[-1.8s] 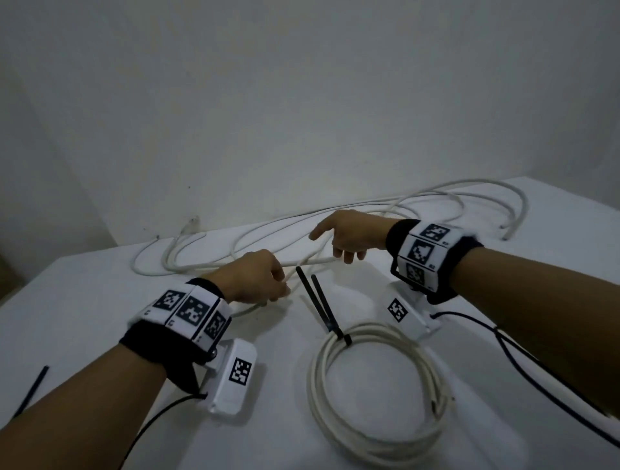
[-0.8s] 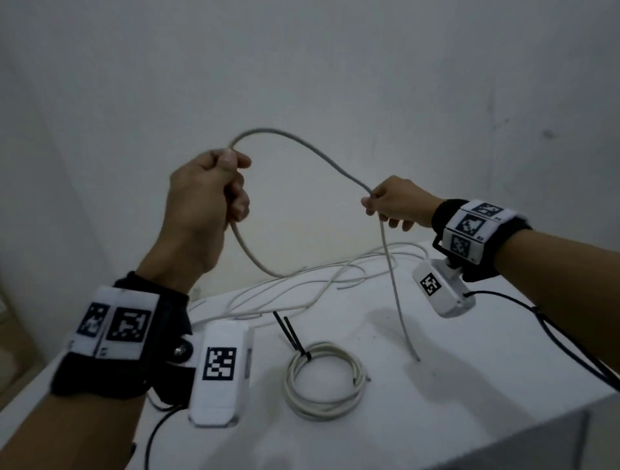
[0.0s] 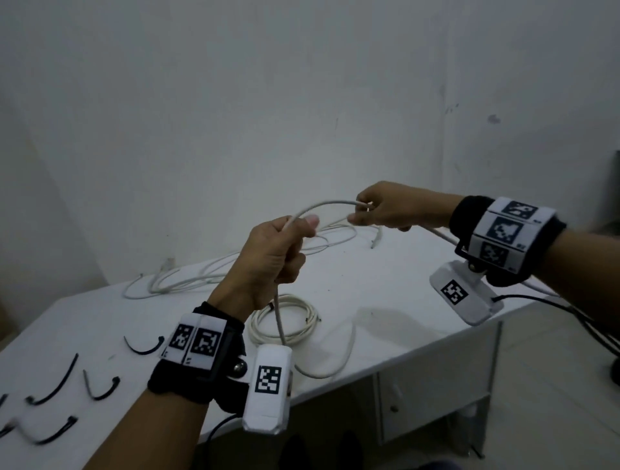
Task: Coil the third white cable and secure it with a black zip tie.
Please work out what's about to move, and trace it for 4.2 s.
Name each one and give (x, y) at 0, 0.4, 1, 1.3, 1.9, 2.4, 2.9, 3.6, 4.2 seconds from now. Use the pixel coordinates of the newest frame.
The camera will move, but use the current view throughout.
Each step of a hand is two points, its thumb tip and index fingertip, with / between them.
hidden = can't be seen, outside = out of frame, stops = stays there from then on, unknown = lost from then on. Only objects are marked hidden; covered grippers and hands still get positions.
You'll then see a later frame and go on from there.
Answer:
thin white cable: (334, 202) (321, 221) (282, 221) (273, 229) (240, 316) (264, 275) (240, 300) (230, 296) (226, 299)
left hand: (311, 221)/(305, 236) (228, 211)/(241, 227) (267, 242)/(279, 243) (246, 244)/(258, 251) (252, 247)/(267, 256) (220, 245)/(240, 242) (218, 274)/(232, 282) (234, 251)/(246, 261) (218, 256)/(223, 266)
right hand: (347, 218)/(364, 225) (430, 227)/(464, 241) (313, 241)/(306, 266) (309, 251)/(314, 265) (259, 246)/(268, 247) (282, 243)/(289, 248) (272, 258)/(282, 262) (258, 245)/(273, 251) (252, 247)/(261, 249)

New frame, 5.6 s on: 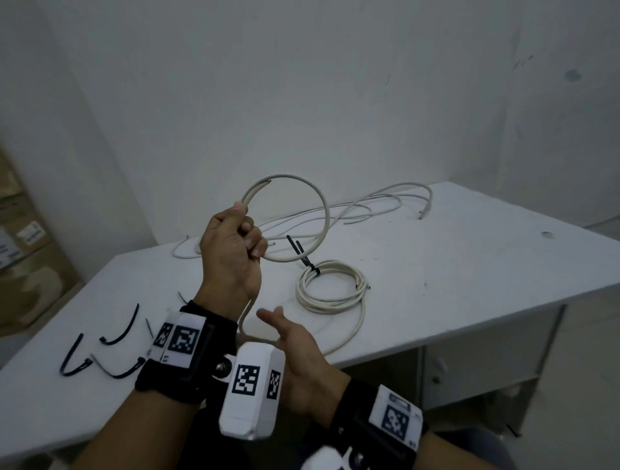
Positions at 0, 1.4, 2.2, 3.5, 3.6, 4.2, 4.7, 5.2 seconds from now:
thin white cable: (291, 218) (357, 280) (349, 270) (340, 255) (340, 256) (338, 267) (311, 244) (323, 254)
left hand: (244, 207)/(241, 213) (304, 252)/(303, 261) (312, 240)/(316, 249) (303, 229)/(309, 235) (304, 231)/(308, 234) (304, 238)/(317, 242) (271, 237)/(284, 233) (280, 245)/(295, 247)
right hand: (269, 305)/(243, 320) (394, 240)/(380, 233) (374, 237)/(364, 239) (367, 229)/(356, 228) (368, 228)/(356, 228) (362, 233)/(350, 229) (329, 302)/(329, 305) (326, 295)/(318, 289)

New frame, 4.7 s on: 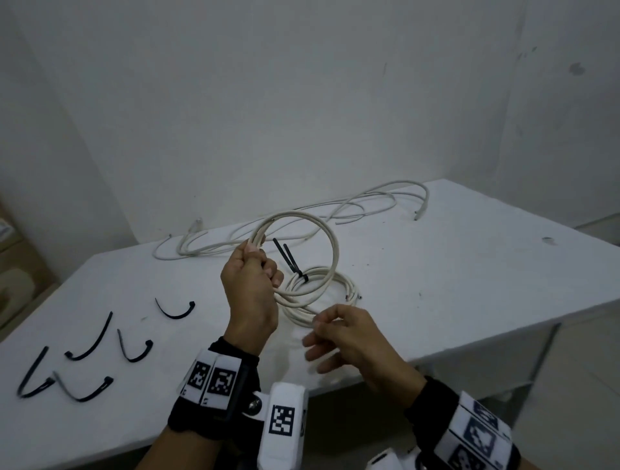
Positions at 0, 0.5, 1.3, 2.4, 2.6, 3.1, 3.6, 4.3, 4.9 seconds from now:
thin white cable: (295, 255) (308, 267) (302, 269) (297, 296) (297, 300) (305, 322) (285, 316) (172, 329) (128, 341)
left hand: (250, 246)/(265, 243) (261, 255)/(277, 259) (251, 254)/(270, 260) (268, 259)/(269, 262) (271, 257)/(271, 262) (295, 269)/(293, 278) (256, 265)/(267, 295) (147, 281)/(164, 294) (100, 296)/(118, 309)
right hand: (314, 320)/(314, 324) (311, 312)/(302, 307) (321, 297)/(317, 287) (319, 292)/(322, 281) (325, 294)/(319, 295) (295, 272)/(295, 272) (297, 267)/(296, 284) (225, 278)/(215, 284) (189, 313)/(193, 312)

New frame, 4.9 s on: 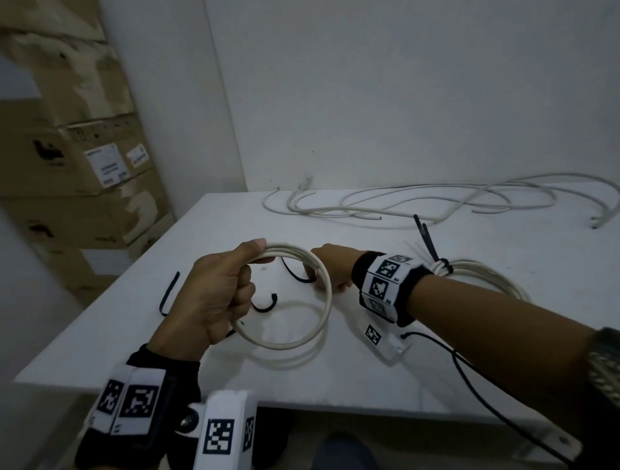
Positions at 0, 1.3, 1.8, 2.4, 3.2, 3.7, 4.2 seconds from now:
thin white cable: (280, 296) (509, 348) (495, 349) (526, 325) (542, 321) (565, 324) (595, 363)
black zip tie: (297, 277) (515, 233) (505, 261) (559, 267) (586, 276) (589, 291) (595, 296)
left hand: (261, 241)/(272, 258) (497, 254)/(514, 270) (479, 263)/(486, 251) (514, 254)/(523, 235) (529, 264)/(545, 246) (559, 277)/(569, 258) (589, 262)/(583, 244)
right hand: (320, 277)/(319, 276) (520, 304)/(537, 276) (542, 318)/(536, 305) (573, 254)/(580, 226) (595, 263)/(587, 239) (577, 278)/(564, 261) (582, 256)/(602, 262)

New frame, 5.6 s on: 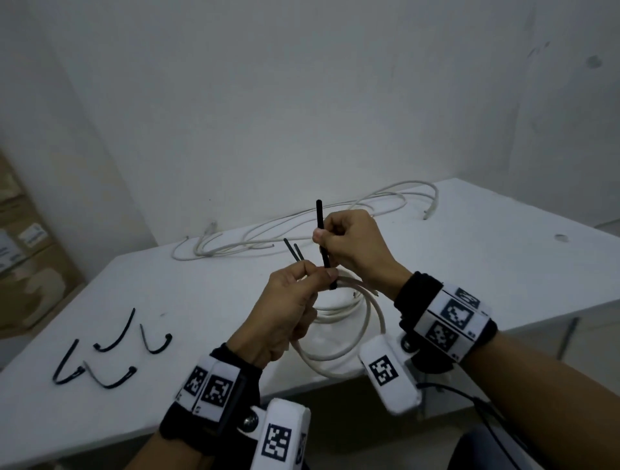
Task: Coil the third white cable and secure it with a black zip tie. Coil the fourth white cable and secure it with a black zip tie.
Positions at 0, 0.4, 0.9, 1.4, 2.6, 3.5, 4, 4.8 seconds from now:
thin white cable: (338, 328) (326, 313) (327, 302) (336, 300) (330, 287) stops
black zip tie: (324, 240) (298, 236) (323, 231) (330, 235) (325, 245) stops
thick white cable: (310, 236) (310, 236) (310, 236) (310, 236) (310, 236) (310, 236) (298, 203) (294, 37)
left hand: (331, 269)/(325, 285) (301, 251)/(300, 265) (283, 275)/(301, 280) (300, 287)/(314, 281) (300, 261)/(289, 276) (278, 234)/(277, 225) (275, 221)/(266, 228) (239, 59)/(236, 88)
right hand: (314, 232)/(329, 246) (313, 238)/(309, 263) (334, 251)/(330, 258) (351, 261)/(345, 262) (344, 254)/(356, 249) (354, 228)/(350, 228) (321, 237)/(321, 227) (380, 110)/(387, 128)

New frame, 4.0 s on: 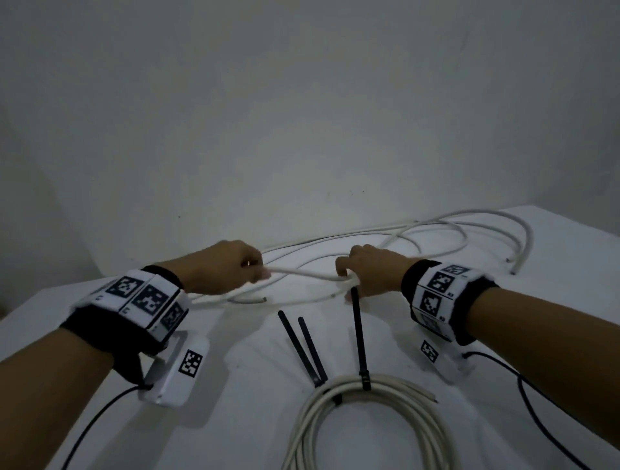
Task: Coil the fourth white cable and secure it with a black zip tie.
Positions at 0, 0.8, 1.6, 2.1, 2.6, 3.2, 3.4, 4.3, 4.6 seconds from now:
thick white cable: (320, 276) outside hidden hidden (468, 229) outside outside outside outside
left hand: (269, 270)/(252, 282) outside unknown
right hand: (344, 295)/(342, 275) (505, 73)/(507, 115) unknown

